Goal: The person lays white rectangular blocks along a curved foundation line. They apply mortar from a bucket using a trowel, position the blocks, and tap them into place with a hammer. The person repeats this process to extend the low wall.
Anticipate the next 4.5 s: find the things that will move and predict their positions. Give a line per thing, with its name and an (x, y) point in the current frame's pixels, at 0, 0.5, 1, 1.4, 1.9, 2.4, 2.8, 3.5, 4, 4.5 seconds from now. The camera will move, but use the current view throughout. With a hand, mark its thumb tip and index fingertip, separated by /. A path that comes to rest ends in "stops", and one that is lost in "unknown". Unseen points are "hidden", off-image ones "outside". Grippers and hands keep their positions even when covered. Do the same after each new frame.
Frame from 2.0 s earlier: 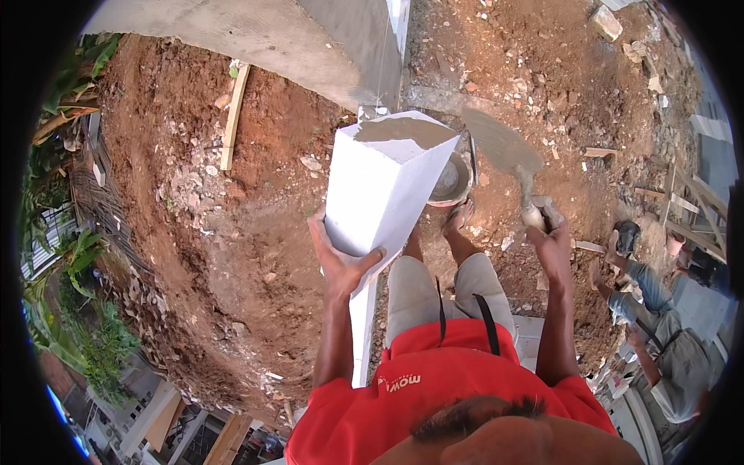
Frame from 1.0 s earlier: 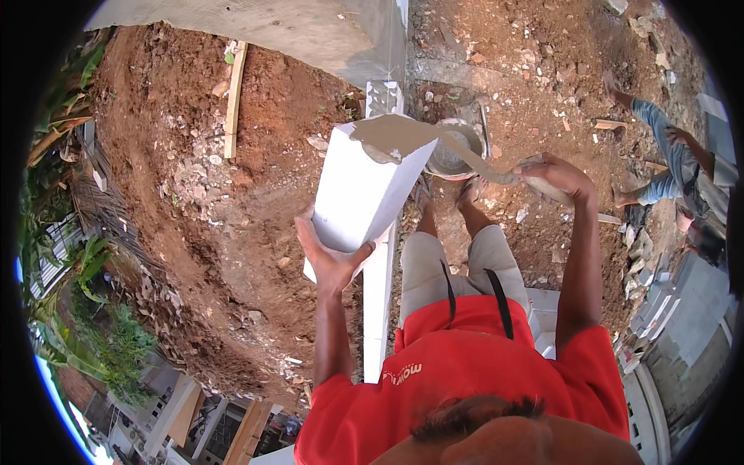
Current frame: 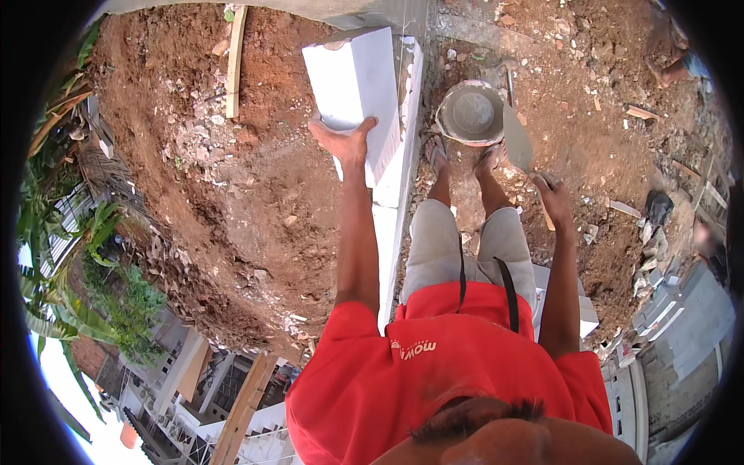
white rectangular block: (355, 99) (371, 83) (368, 90) (371, 81) (345, 95) (351, 84) (376, 84) (382, 92) (367, 118) (371, 120)
wooden-handled trowel: (522, 153) (505, 134) (482, 120) stops
metal claw hammer: (509, 86) (509, 86) (509, 86) (509, 86) (509, 86) (512, 71) (527, 56) (302, 132) (351, 108) (335, 100)
left hand: (373, 117)/(324, 108) (391, 104)/(329, 90) (381, 102)/(317, 86) (379, 92)/(335, 80) (346, 105)/(316, 99) (354, 105)/(333, 96) (392, 105)/(333, 89) (412, 139)/(362, 140) (399, 134)/(360, 139) (399, 134)/(363, 138)
right hand: (533, 174)/(534, 175) (518, 158)/(522, 161) (479, 135)/(486, 132) (524, 146)/(525, 152) (517, 137)/(519, 139) (522, 108)/(526, 110) (543, 136)/(542, 140) (351, 117)/(353, 98) (356, 95)/(367, 78) (344, 93)/(354, 71)

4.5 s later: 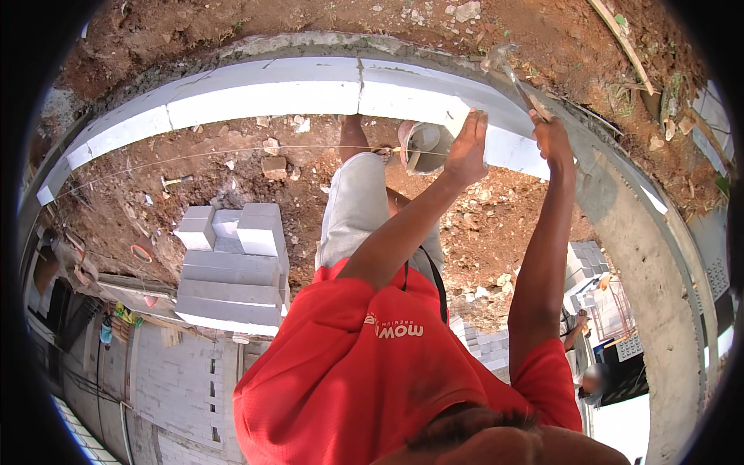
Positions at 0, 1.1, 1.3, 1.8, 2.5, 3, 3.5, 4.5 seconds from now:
white rectangular block: (506, 139) (521, 146) (533, 154) (530, 144) (516, 134) (528, 142) (522, 140) (528, 134)
metal claw hammer: (518, 87) (545, 120) (583, 176) (594, 270) (575, 267) (553, 282) (521, 208) (571, 262)
left hand: (483, 157)/(482, 115) (482, 165)/(477, 114) (507, 165)/(512, 120) (522, 154)/(519, 117) (520, 147)/(513, 98) (519, 157)/(555, 120) (514, 147)/(559, 127) (506, 138)/(553, 123)
right hand: (529, 111)/(539, 122) (544, 155)/(548, 154) (568, 209)/(562, 211) (525, 223)/(515, 217) (515, 203)/(492, 207) (493, 212)/(468, 201) (497, 160)/(489, 157) (526, 214)/(514, 202)

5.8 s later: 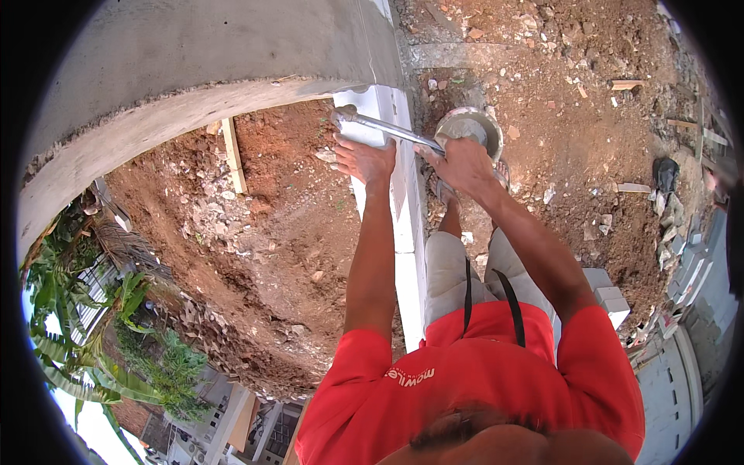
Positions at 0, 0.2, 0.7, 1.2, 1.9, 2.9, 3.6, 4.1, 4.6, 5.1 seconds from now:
white rectangular block: (366, 130) (371, 135) (380, 173) (380, 148) (382, 149) (373, 138) (370, 142) (371, 127) (369, 137) (367, 144)
metal claw hammer: (389, 128) (395, 120) (401, 170) (389, 179) (417, 170) (371, 181) (387, 149) (378, 167) (387, 129) (387, 125)
left hand: (389, 137)/(335, 139) (395, 137)/(336, 132) (375, 199)/(361, 201) (379, 193)/(377, 193) (380, 193)/(378, 192) (371, 159)/(346, 166) (366, 159)/(350, 171) (367, 135)/(350, 139) (361, 138)/(347, 145) (357, 139)/(342, 144)
right hand: (419, 151)/(439, 143) (424, 145)/(446, 142) (426, 201)/(439, 196) (416, 204)/(431, 188) (439, 193)/(459, 188) (407, 215)/(420, 197) (420, 174)/(436, 163) (406, 188)/(414, 165) (414, 150)/(431, 137) (414, 146)/(433, 134)

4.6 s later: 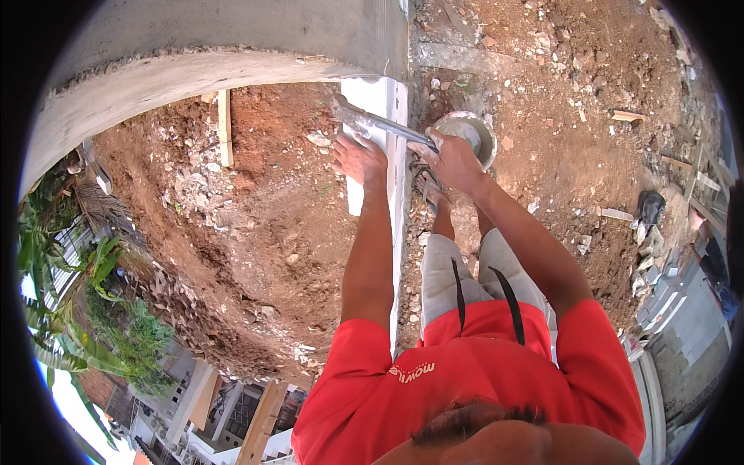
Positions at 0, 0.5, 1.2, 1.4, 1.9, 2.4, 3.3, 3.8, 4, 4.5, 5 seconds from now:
white rectangular block: (365, 130) (362, 137) (356, 133) (359, 126) (361, 143) (356, 149) (368, 135) (372, 142) (390, 138) (393, 125) (391, 120)
metal claw hammer: (386, 126) (387, 122) (396, 112) (411, 111) (458, 98) (433, 93) (447, 169) (537, 191) (553, 205) (529, 183) (529, 183)
left hand: (356, 131)/(341, 135) (353, 132)/(336, 135) (374, 136)/(347, 121) (380, 136)/(353, 121) (388, 130)/(360, 115) (385, 128)/(357, 114) (372, 179)/(352, 166) (385, 137)/(358, 109) (381, 137)/(363, 106) (383, 140)/(363, 112) (387, 137)/(364, 113)
right hand: (411, 151)/(428, 139) (411, 146)/(431, 136) (399, 152)/(412, 142) (414, 146)/(438, 141) (427, 138)/(440, 146) (432, 139)/(448, 150) (451, 206)/(461, 202) (541, 214)/(544, 213) (556, 225)/(558, 222) (505, 173)/(506, 171) (428, 178)/(434, 171)

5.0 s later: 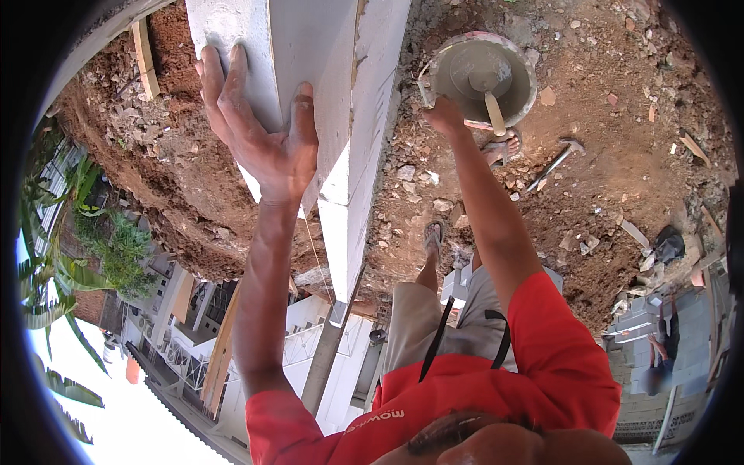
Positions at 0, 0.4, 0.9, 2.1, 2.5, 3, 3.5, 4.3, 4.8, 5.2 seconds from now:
white rectangular block: (279, 76) (271, 103) (301, 178) (297, 81) (253, 108) (279, 113) stops
round mortar bucket: (480, 80) (480, 80) (480, 80) (486, 82) (497, 105) (569, 237) (577, 285) (634, 240) (715, 227) hidden
left hand: (308, 89)/(247, 47) (312, 85)/(253, 48) (263, 106)/(238, 68) (286, 81)/(269, 55) (292, 82)/(266, 61) (350, 78)/(303, 32) (396, 182)/(387, 159) unknown
right hand: (423, 112)/(434, 104) (422, 124)/(439, 107) (548, 116)/(544, 123) (420, 105)/(437, 99) (498, 122)/(501, 131) (565, 238)/(559, 234) (573, 282)/(574, 283) (655, 238)/(648, 233) (727, 197)/(720, 191) unknown

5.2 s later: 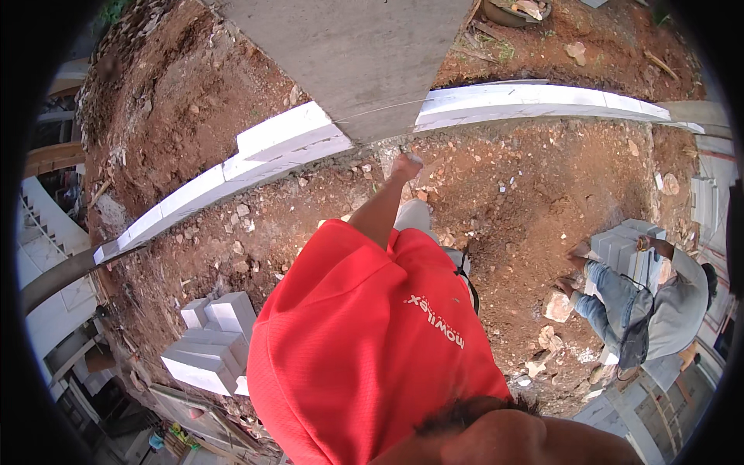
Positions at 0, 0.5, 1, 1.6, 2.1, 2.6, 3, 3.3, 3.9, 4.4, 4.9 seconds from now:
round mortar bucket: (458, 262) (516, 226) (497, 193) (479, 177) (463, 177) (425, 165) (412, 167) (413, 170) (407, 171) (407, 171) hidden
left hand: (398, 158)/(393, 157) (337, 204)/(333, 204) (387, 284)/(388, 286) (328, 262)/(323, 261) (427, 314)/(423, 315) (458, 312)/(453, 314) (467, 308)/(464, 309) (458, 302)/(457, 301) (435, 292)/(436, 291) (359, 307)/(362, 305) (360, 361)/(371, 354)
right hand: (480, 282)/(475, 283) (509, 211)/(505, 213) (502, 185)/(497, 189) (503, 169)/(499, 174) (477, 170)/(472, 174) (440, 157)/(439, 162) (423, 165)/(424, 168) (415, 167)/(415, 166) (413, 161)/(397, 158) (395, 209)/(388, 210) (314, 285)/(333, 274)

